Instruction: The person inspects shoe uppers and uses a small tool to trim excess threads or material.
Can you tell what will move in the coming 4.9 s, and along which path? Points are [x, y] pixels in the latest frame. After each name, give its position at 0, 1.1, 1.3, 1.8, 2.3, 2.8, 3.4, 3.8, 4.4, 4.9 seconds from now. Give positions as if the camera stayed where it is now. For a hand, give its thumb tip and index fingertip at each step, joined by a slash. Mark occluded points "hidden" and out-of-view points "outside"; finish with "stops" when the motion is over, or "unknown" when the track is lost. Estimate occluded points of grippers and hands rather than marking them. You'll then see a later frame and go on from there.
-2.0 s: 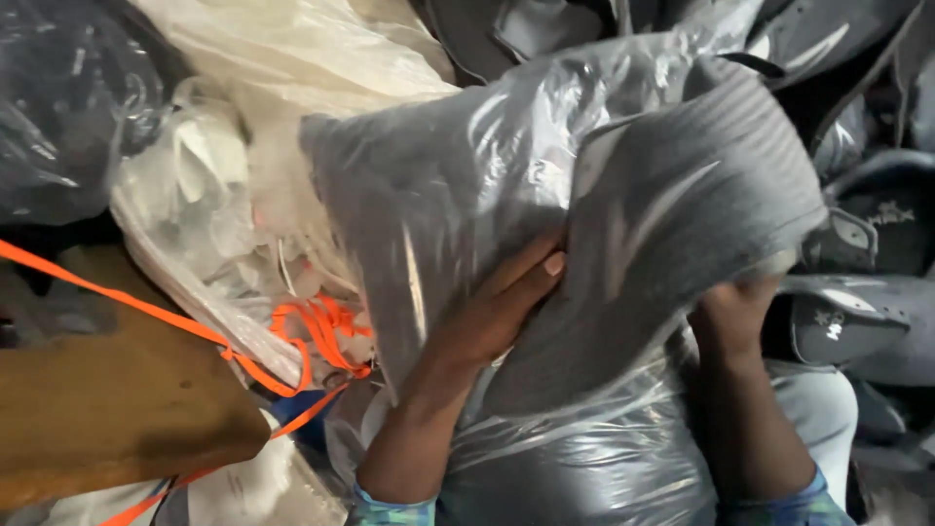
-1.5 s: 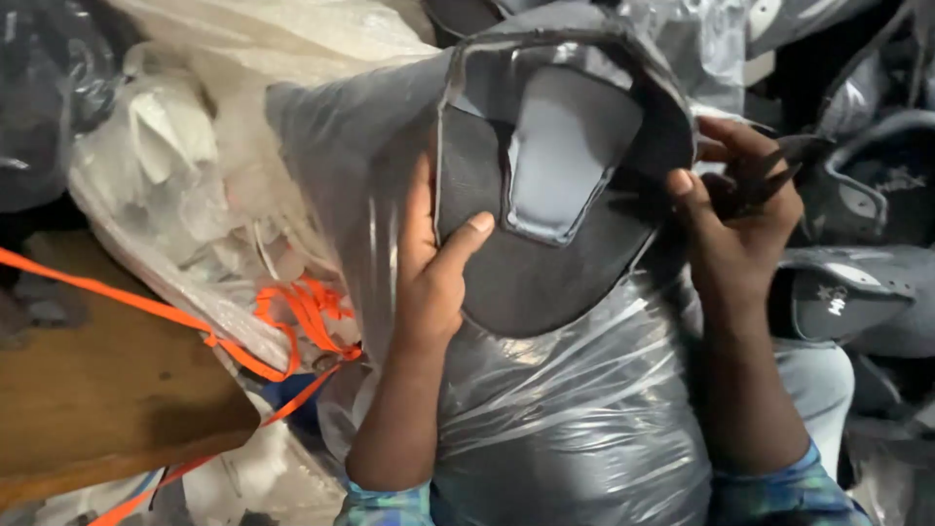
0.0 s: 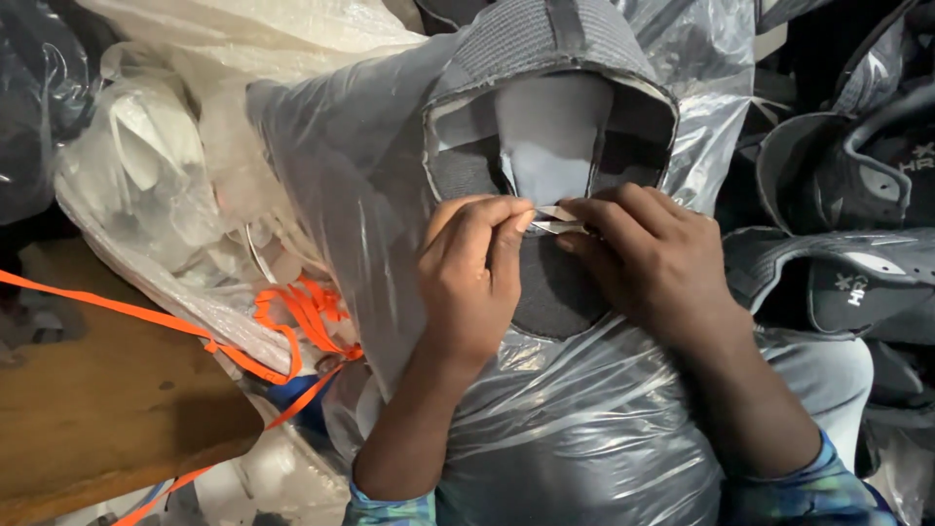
grey knit shoe upper: [552, 161] [565, 164] [544, 165] [510, 174] [539, 165] [518, 164] [528, 175] [682, 148] hidden hidden
grey knit shoe upper: [847, 285] [847, 285] [847, 285] [847, 285] [847, 285] [847, 285] [847, 285] [847, 285] [847, 285] [915, 205]
small metal thread snips: [558, 221] [566, 222] [740, 163] [657, 199] [675, 183] [670, 183] [657, 198] hidden hidden hidden
left hand: [526, 209]/[519, 202] [502, 210]/[438, 158] [473, 206]/[445, 171] [410, 247]/[447, 177] [493, 282]/[481, 184] [483, 278]/[479, 140] [467, 261]/[470, 202] [487, 320]/[502, 141] [543, 292]/[539, 137] [569, 328]/[561, 154]
right hand: [560, 242]/[570, 207] [579, 229]/[590, 203] [671, 175]/[696, 127] [630, 200]/[626, 159] [646, 181]/[654, 148] [639, 179]/[642, 129] [624, 198]/[646, 120] [797, 153]/[825, 128] [900, 273]/[927, 219] [905, 219]/[915, 183]

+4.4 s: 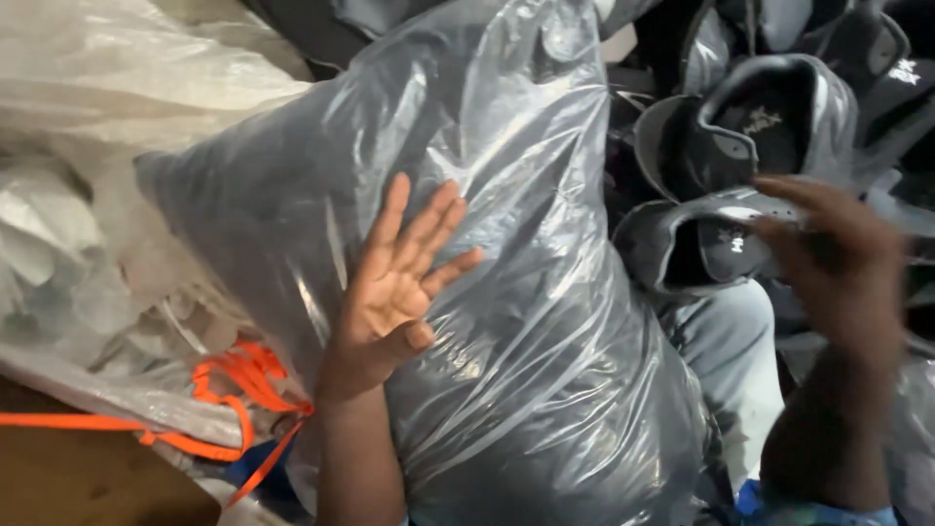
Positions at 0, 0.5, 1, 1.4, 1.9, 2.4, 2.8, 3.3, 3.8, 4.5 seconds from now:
grey knit shoe upper: [723, 241] [726, 176] [381, 262] [376, 274] [329, 309] [287, 309] [154, 329] [391, 210] [429, 215] [488, 205]
small metal thread snips: hidden hidden hidden hidden [565, 289] [533, 305] [523, 297] hidden hidden hidden
left hand: [420, 330]/[400, 176] [455, 358]/[421, 189] [283, 318]/[290, 270] [277, 325]/[293, 281] [197, 341]/[222, 290] [243, 362]/[248, 308] [147, 347]/[209, 242] [318, 206]/[183, 158] [428, 254]/[340, 194] [464, 302]/[427, 279]
right hand: [753, 229]/[760, 179] [735, 185]/[732, 154] [569, 213]/[557, 129] [590, 333]/[532, 275] [584, 306]/[547, 270] [546, 332]/[519, 288] [538, 316]/[512, 277] [508, 247]/[496, 179] [506, 263]/[534, 157] [560, 268]/[560, 193]

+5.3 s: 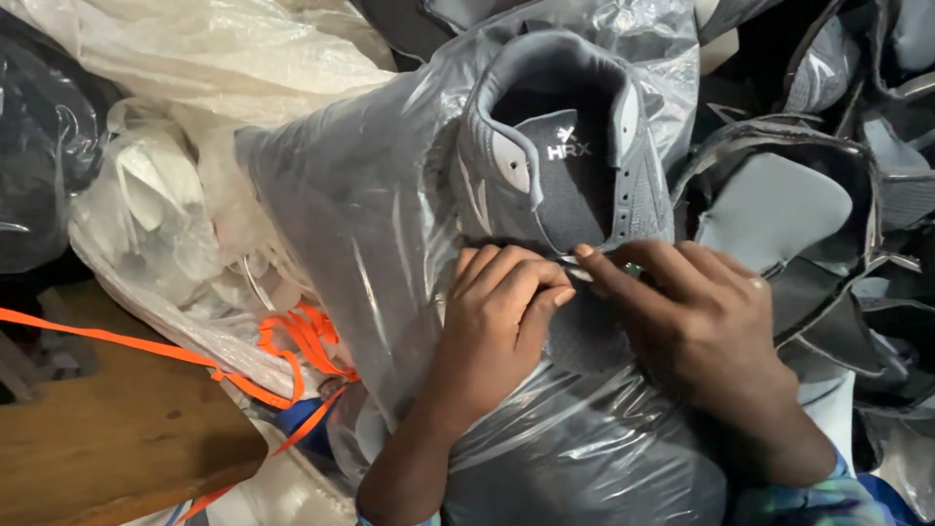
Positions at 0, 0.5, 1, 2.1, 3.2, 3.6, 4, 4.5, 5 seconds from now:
grey knit shoe upper: [567, 190] [564, 199] [564, 199] [523, 193] [596, 111] [571, 161] [554, 222] stops
small metal thread snips: [599, 273] [617, 250] [610, 256] [689, 251] hidden hidden hidden hidden [585, 269]
left hand: [567, 288]/[558, 285] [346, 244]/[307, 248] [504, 240]/[394, 172] [475, 148]/[431, 74] [469, 198]/[466, 161] [498, 267]/[452, 209] [555, 283]/[533, 217] [575, 272]/[568, 260] [550, 254]/[547, 250]
right hand: [622, 303]/[579, 245] [608, 273]/[608, 227] [603, 278]/[603, 236] [645, 225]/[662, 171] [700, 198]/[725, 153] [686, 215]/[703, 148] [657, 232]/[666, 158] [660, 226]/[678, 142] [593, 296]/[595, 252]

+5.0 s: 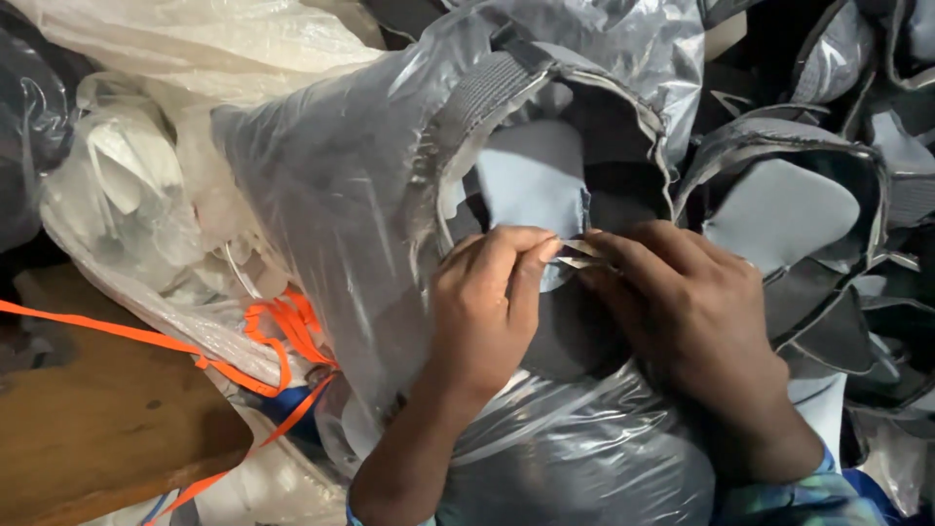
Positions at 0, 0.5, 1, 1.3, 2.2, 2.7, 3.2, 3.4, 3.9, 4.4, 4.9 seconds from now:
grey knit shoe upper: [555, 205] [551, 198] [568, 203] [556, 201] [565, 196] [570, 206] [575, 200] [577, 200] [575, 200] [582, 203] [570, 205]
small metal thread snips: [584, 256] [574, 257] [576, 262] [583, 272] [578, 271] [599, 286] [566, 258] [562, 258] [563, 257] [596, 308] [627, 356]
left hand: [546, 241]/[543, 236] [465, 249]/[461, 249] [499, 234]/[422, 166] [465, 232]/[429, 171] [545, 204]/[508, 159] [517, 209]/[510, 243] [535, 216]/[527, 261] [538, 218]/[528, 261] [529, 218]/[527, 254] [509, 258]/[536, 251] [447, 218]/[427, 197]
right hand: [592, 284]/[594, 238] [591, 279]/[592, 258] [589, 285]/[608, 266] [592, 296]/[598, 260] [597, 301]/[607, 261] [596, 299]/[619, 258] [562, 276]/[578, 240] [559, 271]/[575, 244] [568, 273]/[577, 247] [675, 255]/[671, 206] [630, 391]/[614, 353]

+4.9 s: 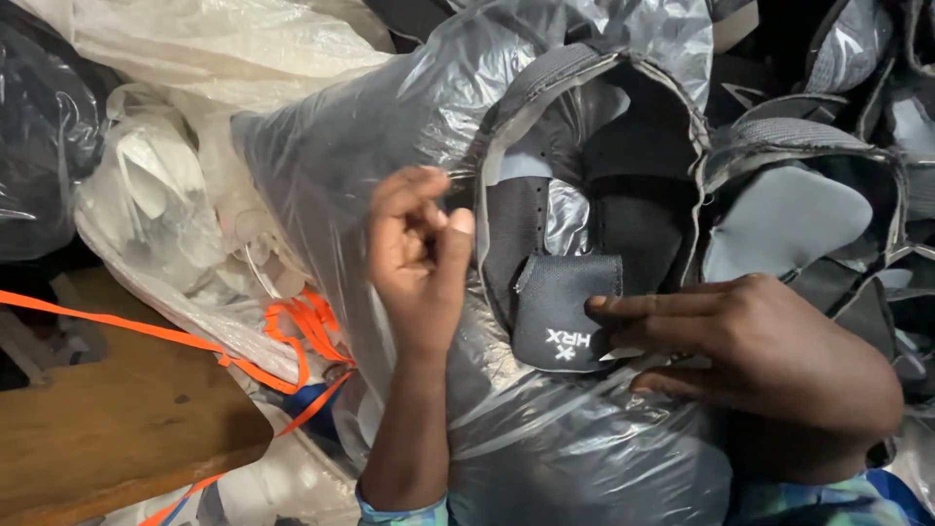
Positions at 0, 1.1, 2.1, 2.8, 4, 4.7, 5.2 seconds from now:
grey knit shoe upper: [587, 205] [552, 216] [480, 196] [509, 185] stops
small metal thread snips: [643, 355] hidden hidden [671, 221] [601, 257] [608, 239] [598, 235]
left hand: [464, 217]/[444, 197] [500, 310]/[464, 269] [529, 267]/[518, 263] [520, 280]/[486, 246] [580, 274]/[565, 263] [551, 273]/[537, 265] [578, 295]/[559, 253]
right hand: [646, 389]/[630, 352] [699, 228]/[668, 172] [594, 279]/[633, 156] [611, 224]/[665, 122] [610, 269]/[618, 247] [613, 251]/[626, 230] [600, 248]/[615, 226]

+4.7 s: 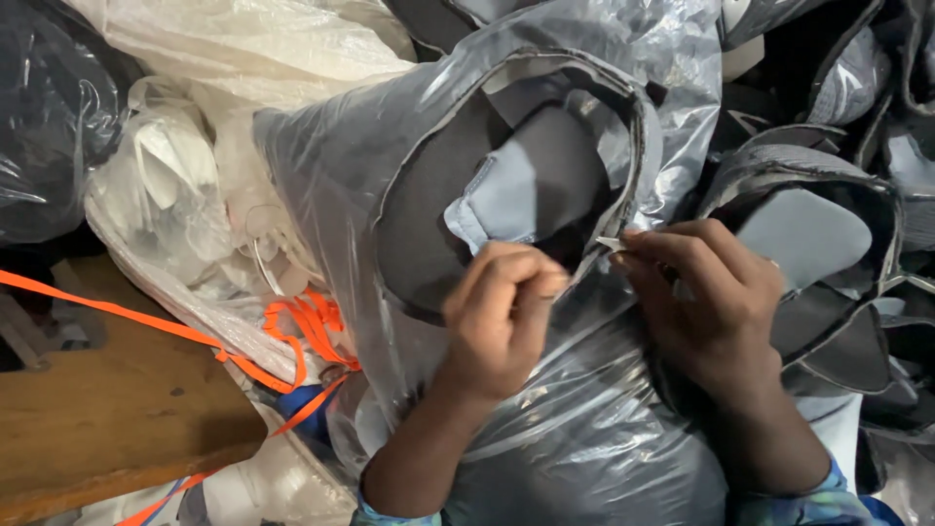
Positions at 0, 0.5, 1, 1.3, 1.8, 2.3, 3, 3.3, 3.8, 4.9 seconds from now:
grey knit shoe upper: [519, 183] [517, 188] [514, 182] [514, 181] [514, 177] [513, 181] [539, 193] [530, 212] [543, 204] hidden
small metal thread snips: [617, 245] [606, 242] [605, 241] [607, 258] [599, 250] [622, 256] [653, 240] [665, 235] [687, 236] [856, 193]
left hand: [562, 274]/[549, 267] [585, 299]/[568, 257] [539, 270]/[533, 269] [542, 258]/[538, 261] [491, 268]/[500, 281] [407, 218]/[317, 179] [460, 278]/[433, 165] [434, 288]/[496, 214] [472, 275]/[463, 202] [498, 254]/[505, 172]
right hand: [620, 258]/[635, 237] [607, 255]/[623, 233] [609, 255]/[621, 233] [600, 276]/[616, 242] [600, 268]/[614, 250] [601, 293]/[631, 223] [652, 245]/[675, 137] [643, 255]/[658, 145] [633, 240]/[648, 170] [830, 202]/[861, 153]

